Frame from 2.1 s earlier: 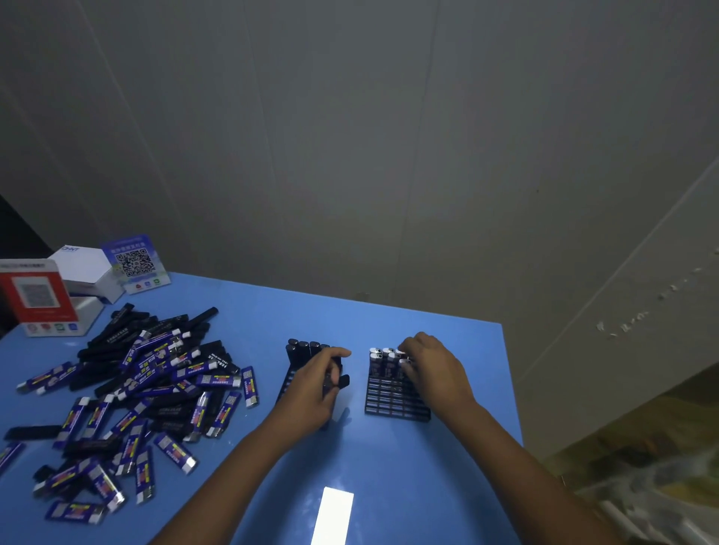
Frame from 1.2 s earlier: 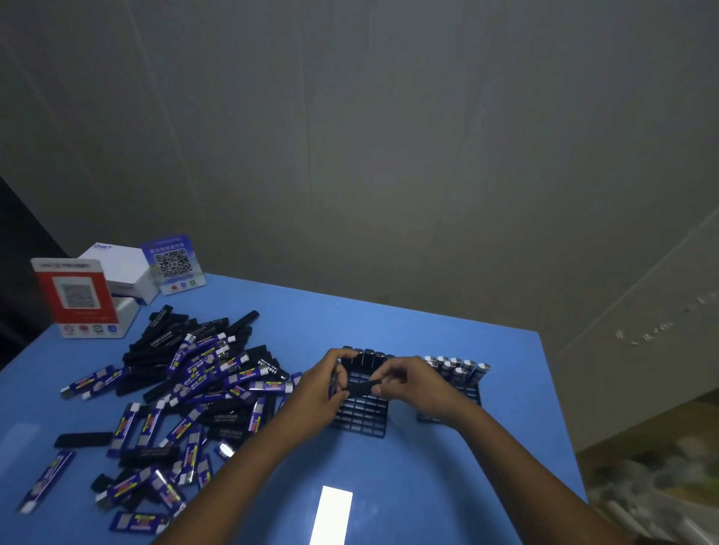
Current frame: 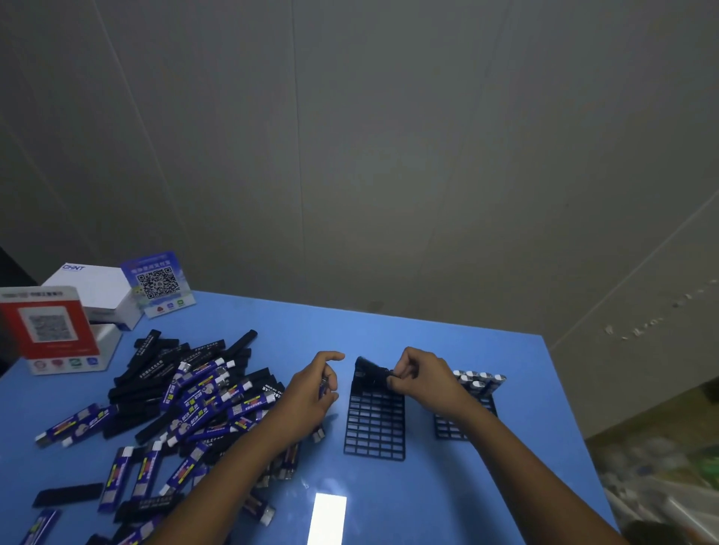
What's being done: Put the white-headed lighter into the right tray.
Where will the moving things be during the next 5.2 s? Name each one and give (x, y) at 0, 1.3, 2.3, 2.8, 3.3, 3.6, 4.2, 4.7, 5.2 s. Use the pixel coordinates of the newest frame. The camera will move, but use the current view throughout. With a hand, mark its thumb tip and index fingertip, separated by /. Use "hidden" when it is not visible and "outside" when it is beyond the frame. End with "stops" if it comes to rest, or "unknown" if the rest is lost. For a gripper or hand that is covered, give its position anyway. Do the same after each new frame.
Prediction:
white-headed purple lighter: (325, 387) (317, 385) (323, 385) (394, 403) (470, 408) (506, 391) (530, 392) (517, 396) (505, 387)
left hand: (335, 391)/(343, 357) (326, 388)/(334, 354) (337, 392)/(341, 354) (404, 408)/(405, 367) (455, 428)/(447, 378) (444, 414)/(455, 381) (467, 415)/(474, 379) (481, 419)/(475, 376) (467, 409)/(465, 371)
right hand: (390, 380)/(400, 378) (379, 377)/(376, 372) (369, 374)/(368, 370) (398, 403)/(398, 389) (484, 387)/(491, 391) (528, 382)/(517, 384) (528, 406)/(525, 369) (516, 393)/(527, 388) (513, 390)/(506, 381)

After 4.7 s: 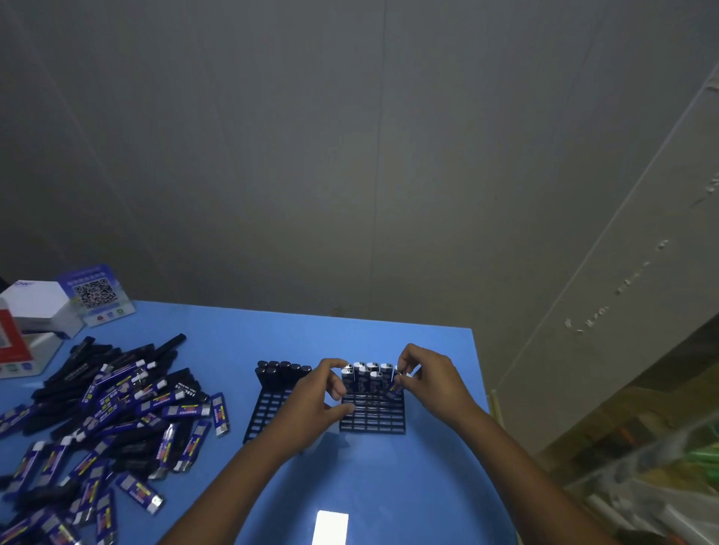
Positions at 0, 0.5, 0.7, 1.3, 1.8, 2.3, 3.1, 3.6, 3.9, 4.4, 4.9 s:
white-headed purple lighter: (397, 382) (393, 375) (387, 379) (388, 380) (381, 379) hidden hidden hidden (381, 379) stops
white-headed purple lighter: hidden hidden hidden hidden hidden hidden (337, 379) (380, 386) (395, 374) (394, 379) (391, 381)
left hand: (353, 404)/(349, 363) (346, 396)/(344, 359) (341, 393)/(341, 357) (329, 388)/(332, 355) (329, 389)/(331, 356) (328, 386)/(330, 352) (350, 378)/(345, 348) (328, 372)/(318, 339) (329, 373)/(314, 335) (332, 374)/(311, 333) (321, 376)/(301, 334)
right hand: (400, 380)/(403, 373) (404, 377)/(391, 369) (405, 377)/(389, 369) (407, 374)/(400, 373) (399, 375)/(388, 378) (378, 371)/(373, 365) (352, 375)/(349, 376) (385, 378)/(387, 376) (400, 368)/(401, 368) (403, 371)/(401, 371) (392, 367)/(389, 355)

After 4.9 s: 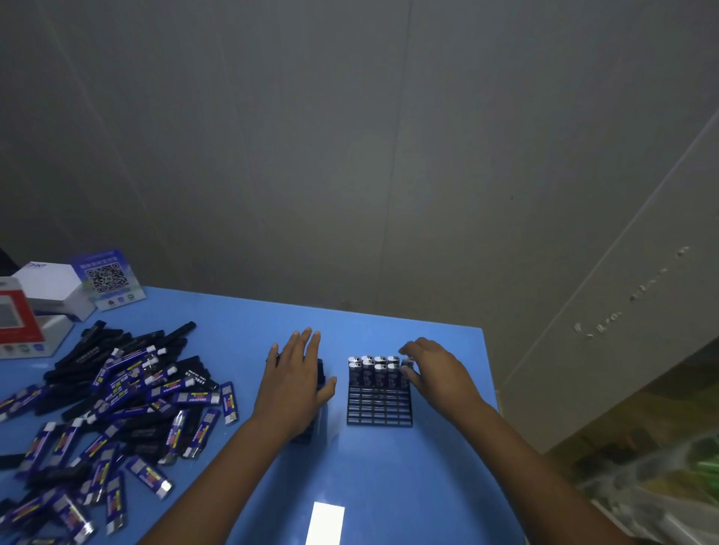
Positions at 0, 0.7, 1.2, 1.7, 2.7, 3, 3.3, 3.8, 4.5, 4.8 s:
left hand: (334, 370)/(315, 326) (159, 502)/(131, 433) outside (81, 481)/(38, 422) (129, 431)/(118, 359) (130, 426)/(127, 359) (133, 422)/(136, 358) (134, 419)/(138, 375) (116, 388)/(111, 368) (105, 374)/(96, 361)
right hand: (404, 364)/(401, 351) (242, 475)/(272, 390) (116, 516)/(153, 416) (140, 431)/(157, 363) (147, 377)/(169, 334) (157, 370)/(175, 331) (158, 364)/(177, 329) (180, 365)/(193, 332) (179, 368)/(192, 336) (173, 366)/(187, 335)

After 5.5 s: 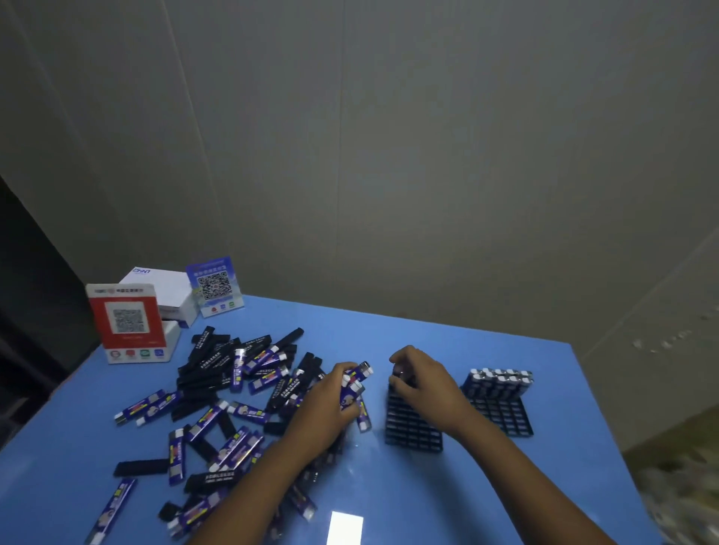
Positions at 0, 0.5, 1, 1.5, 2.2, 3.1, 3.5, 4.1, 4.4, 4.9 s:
white-headed purple lighter: (356, 375) (458, 405) (503, 400) (502, 391) (483, 390) hidden hidden (481, 389) stops
white-headed purple lighter: (352, 392) (452, 421) (479, 422) (465, 408) (446, 398) (462, 403) (488, 420) (514, 393) (511, 390) (498, 388)
white-headed purple lighter: hidden (446, 414) (471, 413) (456, 400) (439, 391) (454, 394) (474, 410) (465, 421) (465, 417) (455, 408)
black lighter: hidden (440, 472) (470, 473) (455, 454) (440, 441) (455, 448) (473, 466) (464, 473) (464, 468) (456, 455)
left hand: (357, 404)/(361, 368) (456, 435)/(459, 390) (487, 434)/(482, 392) (470, 414)/(465, 377) (452, 404)/(448, 368) (469, 409)/(463, 372) (492, 430)/(483, 386) (480, 431)/(470, 388) (481, 426)/(470, 384) (471, 415)/(461, 376)
right hand: (392, 375)/(392, 363) (470, 398)/(471, 396) (513, 389)/(513, 390) (506, 386)/(517, 384) (488, 383)/(500, 385) (489, 394)/(487, 389) (503, 420)/(502, 412) (529, 390)/(533, 386) (525, 390)/(529, 385) (504, 385)/(511, 382)

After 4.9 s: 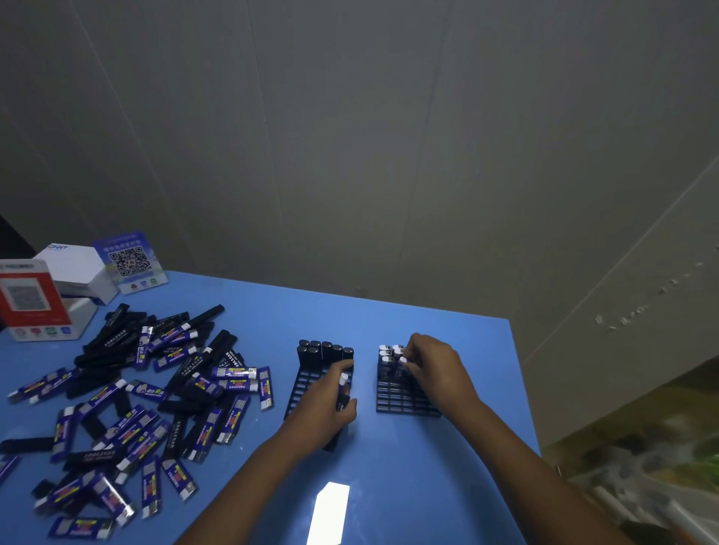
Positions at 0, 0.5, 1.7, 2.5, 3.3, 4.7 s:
white-headed purple lighter: (343, 388) (344, 381) (375, 397) (424, 367) (412, 369) hidden
black lighter: (335, 437) (337, 431) (358, 450) (361, 401) (362, 388) (333, 401)
left hand: (357, 396)/(354, 354) (360, 390)/(356, 351) (392, 412)/(385, 358) (384, 408)/(369, 351) (383, 396)/(370, 344) (359, 417)/(342, 355)
right hand: (407, 364)/(411, 360) (404, 360)/(406, 365) (378, 389)/(380, 382) (429, 362)/(438, 357) (425, 368)/(420, 362) (341, 397)/(343, 389)

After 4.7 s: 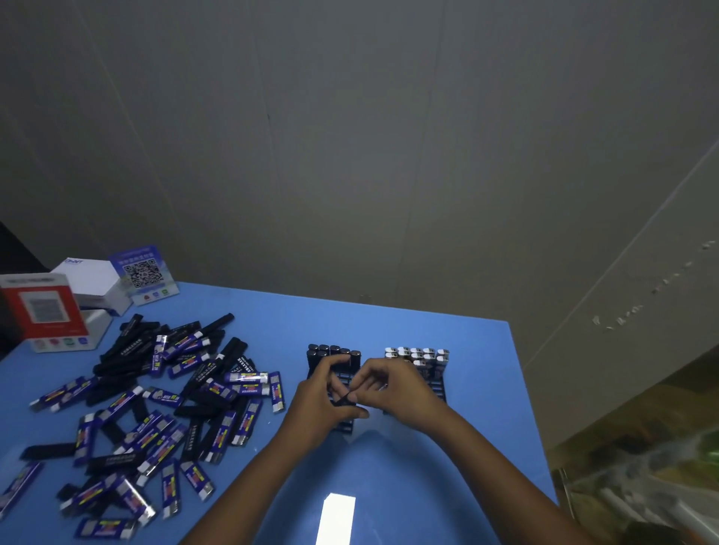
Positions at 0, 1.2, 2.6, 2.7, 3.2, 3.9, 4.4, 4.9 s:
black lighter: (344, 399) (326, 370) (329, 356) (326, 357) hidden hidden hidden hidden
white-headed purple lighter: hidden hidden hidden hidden (269, 344) (288, 364) (345, 376) (417, 378)
left hand: (369, 414)/(352, 356) (282, 371)/(279, 337) (286, 365)/(290, 322) (285, 364)/(291, 318) (286, 338)/(285, 294) (285, 336)/(286, 306) (318, 358)/(307, 318) (372, 368)/(350, 320)
right hand: (352, 395)/(353, 388) (328, 361)/(330, 352) (326, 350)/(325, 345) (321, 350)/(318, 346) (288, 366)/(283, 359) (303, 373)/(305, 363) (358, 369)/(351, 361) (422, 363)/(437, 371)

